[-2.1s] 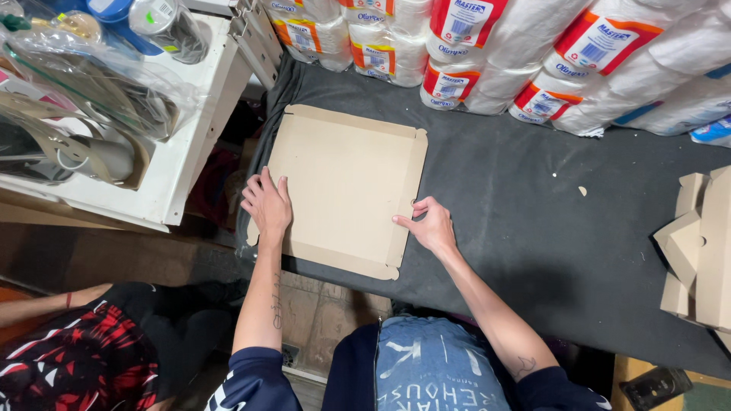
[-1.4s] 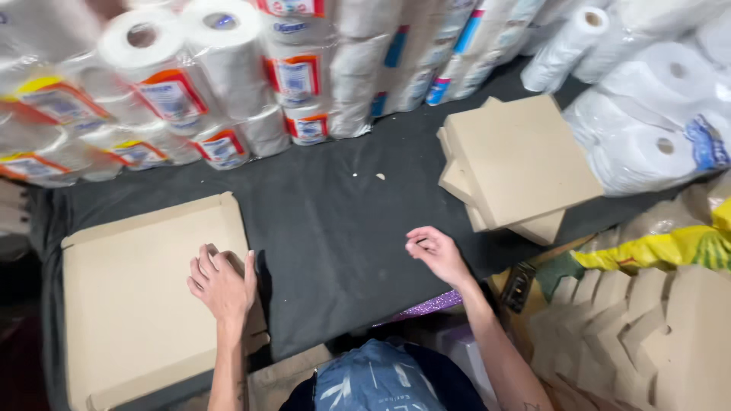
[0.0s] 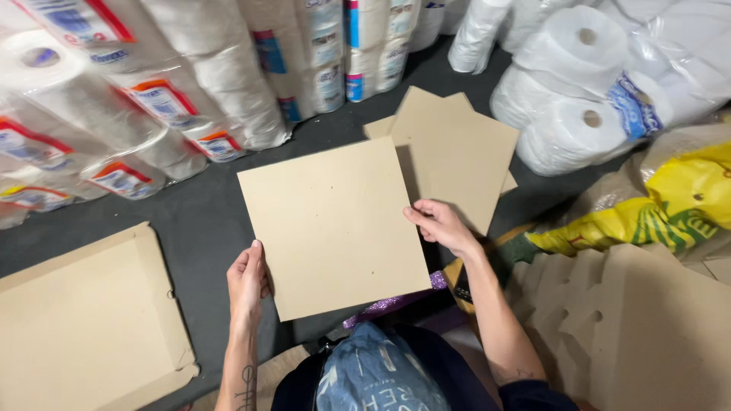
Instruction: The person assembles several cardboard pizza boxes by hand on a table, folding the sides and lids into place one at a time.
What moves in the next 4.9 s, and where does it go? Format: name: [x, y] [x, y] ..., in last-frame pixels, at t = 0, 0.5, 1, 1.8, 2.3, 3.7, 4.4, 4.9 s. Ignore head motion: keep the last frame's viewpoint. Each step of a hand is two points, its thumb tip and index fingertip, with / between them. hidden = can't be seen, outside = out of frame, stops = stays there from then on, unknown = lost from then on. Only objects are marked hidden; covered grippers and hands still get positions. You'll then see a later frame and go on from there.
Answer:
brown cardboard pizza box tray: [335, 226] [288, 245] [282, 240] [280, 237] [293, 235] [281, 230] stops
left hand: [258, 246]/[269, 252] [156, 309]/[157, 282] [242, 292]/[228, 273] [315, 297]/[305, 309] [264, 368]/[268, 322] [306, 303]/[298, 308] [275, 326]/[258, 320] [302, 309]/[295, 314]
right hand: [409, 211]/[409, 218] [345, 240]/[334, 225] [320, 291]/[318, 283] [328, 297]/[328, 295] [354, 280]/[355, 277] [330, 300]/[331, 297] [309, 324]/[307, 315] [312, 312]/[312, 309]

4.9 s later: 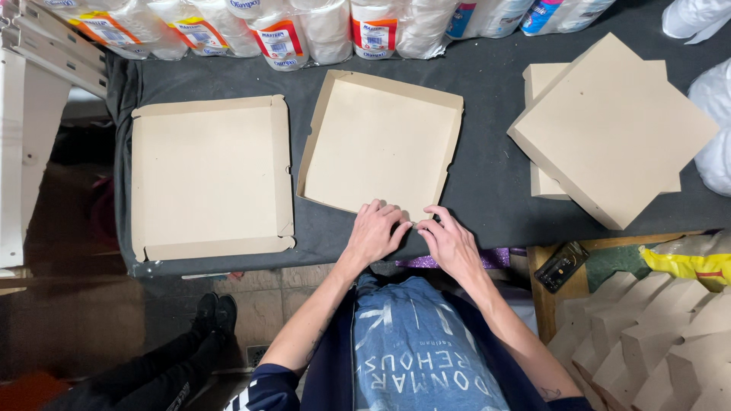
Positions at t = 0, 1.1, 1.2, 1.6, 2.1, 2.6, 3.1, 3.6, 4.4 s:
brown cardboard pizza box tray: [382, 148] [390, 144] [387, 145] [388, 145] [392, 157] [389, 158] [391, 186] [385, 202] [324, 153]
left hand: [412, 226]/[401, 228] [386, 225]/[373, 221] [400, 223]/[387, 222] [412, 226]/[405, 228] [400, 247]/[402, 238] [387, 242]/[398, 226] [321, 226]/[336, 218] [303, 225]/[316, 216] [238, 239]/[193, 207]
right hand: [421, 232]/[421, 230] [413, 241]/[414, 237] [413, 241]/[413, 236] [421, 232]/[421, 231] [457, 238]/[455, 235] [454, 225]/[449, 211] [465, 217]/[457, 211] [458, 188]/[457, 184] [407, 164]/[415, 166]

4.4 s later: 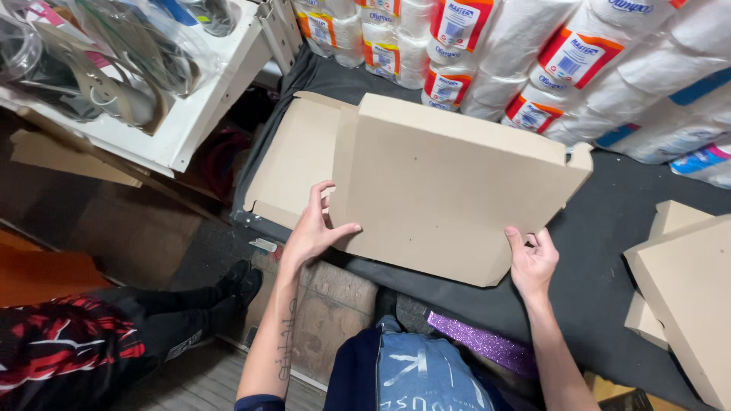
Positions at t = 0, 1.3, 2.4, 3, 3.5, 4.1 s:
brown cardboard pizza box tray: [451, 192] [337, 172] stops
brown cardboard pizza box tray: [691, 303] [691, 303] [691, 303] [691, 303] [691, 303] [709, 303]
left hand: [354, 230]/[331, 187] [266, 179]/[258, 167] [269, 171]/[259, 168] [305, 159]/[285, 138] [341, 165]/[326, 142] [538, 253]/[537, 225]
right hand: [517, 234]/[522, 240] [370, 207]/[409, 180] [367, 227]/[401, 192] [361, 224]/[374, 191] [372, 216]/[378, 188] [693, 362]/[716, 370]

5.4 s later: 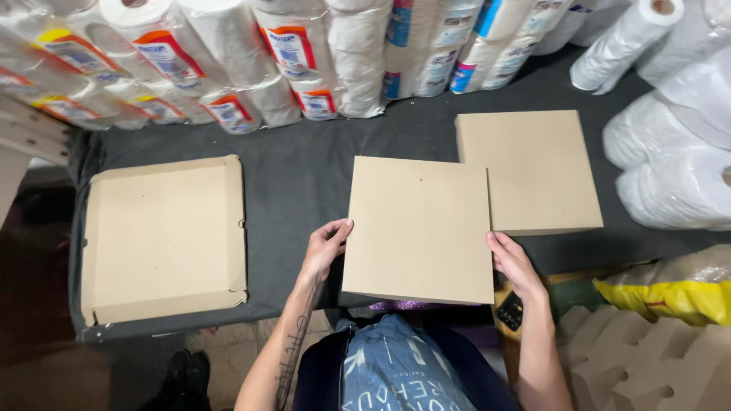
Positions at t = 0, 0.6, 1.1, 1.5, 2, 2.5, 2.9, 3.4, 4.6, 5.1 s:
brown cardboard pizza box tray: [419, 231] [332, 217] [315, 209] [319, 209] [321, 207] [340, 213] [324, 197] [323, 201] [343, 193] [336, 201]
left hand: [355, 221]/[353, 220] [227, 233]/[247, 213] [346, 272]/[342, 259] [368, 270]/[358, 274] [369, 265]/[357, 272] [280, 295]/[291, 274] [348, 269]/[337, 268] [366, 263]/[368, 266] [335, 277]/[327, 263] [367, 272]/[363, 276]
right hand: [488, 234]/[485, 232] [426, 231]/[420, 206] [380, 274]/[377, 268] [385, 271]/[383, 271] [382, 269]/[383, 268] [428, 250]/[427, 246] [358, 287]/[357, 280] [382, 268]/[383, 266] [368, 281]/[368, 274] [387, 281]/[382, 281]

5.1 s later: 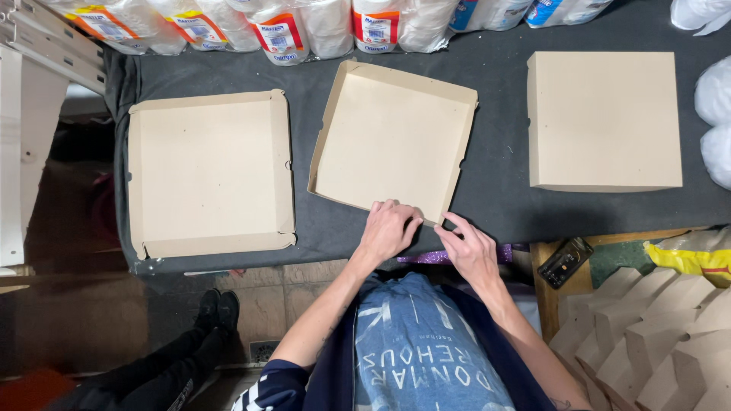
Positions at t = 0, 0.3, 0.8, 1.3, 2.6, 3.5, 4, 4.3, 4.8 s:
brown cardboard pizza box tray: [393, 144] [393, 142] [400, 149] [410, 140] [395, 163] [331, 187] [197, 136] [211, 174] [204, 178]
left hand: [423, 221]/[416, 225] [422, 221]/[417, 224] [403, 252]/[411, 225] [383, 219]/[373, 210] [365, 222]/[377, 214] [257, 269]/[233, 244] [114, 204]/[99, 192] [142, 223]/[126, 221] [135, 224]/[121, 224]
right hand: [442, 232]/[437, 231] [434, 229]/[435, 225] [474, 223]/[474, 223] [434, 234]/[429, 229] [461, 229]/[456, 228] [409, 182]/[423, 195] [277, 166]/[297, 119] [260, 193]/[283, 160] [257, 214]/[277, 167]

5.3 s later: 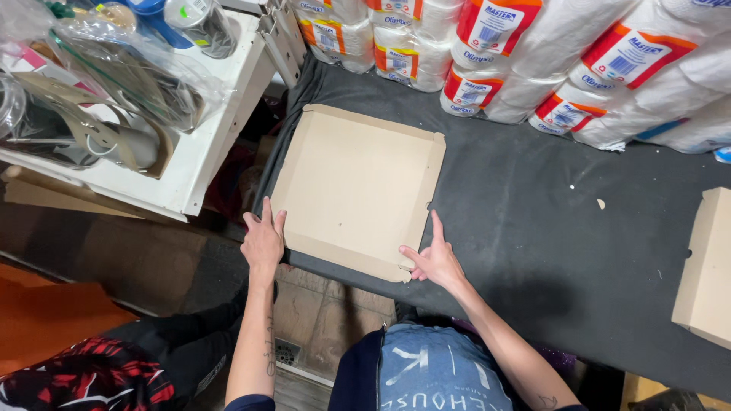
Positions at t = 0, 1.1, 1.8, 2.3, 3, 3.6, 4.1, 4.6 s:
brown cardboard pizza box tray: [707, 268] outside outside outside [726, 316] outside outside outside
left hand: [285, 211]/[268, 202] [698, 317]/[682, 288] [682, 241]/[671, 242] [498, 249]/[490, 274] [470, 234]/[459, 204] [567, 312]/[549, 308] [573, 316]/[552, 313] [470, 288]/[468, 278]
right hand: [400, 249]/[433, 215] outside outside [656, 324]/[638, 312] [595, 301]/[601, 270] [588, 329]/[584, 322] [599, 330]/[598, 326] [635, 314]/[639, 318]

